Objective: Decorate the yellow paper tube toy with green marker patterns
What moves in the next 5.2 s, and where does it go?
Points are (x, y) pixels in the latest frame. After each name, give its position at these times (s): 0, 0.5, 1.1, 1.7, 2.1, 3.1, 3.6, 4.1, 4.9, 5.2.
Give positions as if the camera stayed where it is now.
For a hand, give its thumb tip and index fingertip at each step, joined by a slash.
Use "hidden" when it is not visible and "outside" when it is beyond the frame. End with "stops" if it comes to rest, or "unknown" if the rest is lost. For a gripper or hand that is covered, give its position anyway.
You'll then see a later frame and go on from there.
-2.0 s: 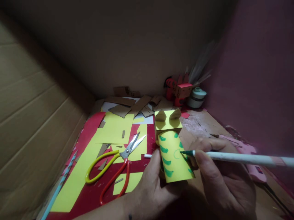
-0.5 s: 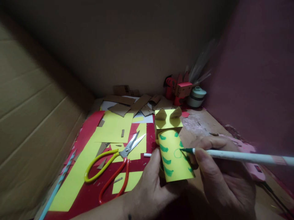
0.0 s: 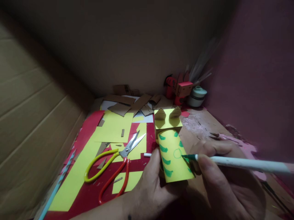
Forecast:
green marker with white barrel: (241, 163) (241, 163) (239, 157) (235, 159) (234, 161) (237, 159) (237, 157) (238, 159) (238, 160) hidden
right hand: (201, 157)/(197, 162) (200, 157)/(200, 162) (198, 150)/(193, 152) (195, 155)/(191, 155) (194, 156)/(190, 156) (199, 152)/(196, 156) (200, 149)/(197, 155) (200, 153)/(200, 158) (202, 154)/(199, 159) unknown

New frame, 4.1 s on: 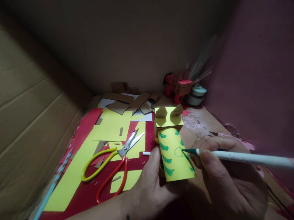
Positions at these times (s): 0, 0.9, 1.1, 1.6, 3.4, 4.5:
green marker with white barrel: (241, 157) (241, 158) hidden hidden (238, 166) (238, 166)

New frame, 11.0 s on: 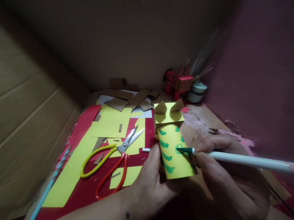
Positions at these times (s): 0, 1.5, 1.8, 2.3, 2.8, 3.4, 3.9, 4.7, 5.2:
green marker with white barrel: (236, 158) (239, 159) (240, 156) (239, 156) (241, 156) stops
right hand: (200, 152)/(197, 157) (203, 151)/(202, 153) (203, 150)/(206, 154) (202, 150)/(204, 153) (205, 151)/(206, 156) (205, 151)/(207, 154) (205, 148)/(206, 151) (202, 147)/(202, 147) (203, 147)/(205, 147)

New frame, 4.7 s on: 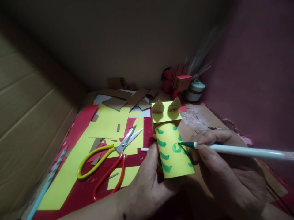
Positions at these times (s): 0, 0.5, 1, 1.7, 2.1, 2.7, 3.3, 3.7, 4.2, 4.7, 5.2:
green marker with white barrel: (237, 150) (238, 151) (238, 154) (237, 157) (239, 154) (240, 152) (240, 155) (240, 155) (239, 155) (239, 152) (239, 152)
left hand: (189, 172)/(181, 145) (190, 176)/(181, 146) (191, 177)/(181, 144) (192, 177)/(180, 146) (191, 177)/(181, 145) (191, 176)/(179, 146) (192, 176)/(180, 146) (193, 179)/(180, 144) (193, 177)/(180, 145) stops
right hand: (200, 145)/(200, 145) (201, 146)/(203, 145) (203, 148)/(203, 151) (202, 149)/(201, 154) (203, 152)/(203, 154) (198, 147)/(202, 153) (200, 151)/(202, 157) (200, 150)/(202, 156) (197, 150)/(201, 153) (198, 146)/(201, 150) (199, 147)/(201, 150)

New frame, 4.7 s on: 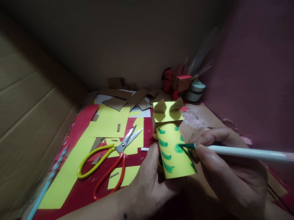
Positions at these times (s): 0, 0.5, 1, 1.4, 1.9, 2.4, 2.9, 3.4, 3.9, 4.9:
green marker with white barrel: (238, 152) (238, 152) (238, 151) (240, 152) (242, 151) (246, 153) (254, 151) stops
left hand: (191, 173)/(181, 145) (193, 174)/(183, 143) (193, 176)/(182, 145) (192, 175)/(181, 144) (192, 174)/(183, 144) (192, 171)/(184, 144) (195, 170)/(185, 145) (197, 170)/(185, 141) (194, 170)/(187, 147) (196, 171)/(182, 139)

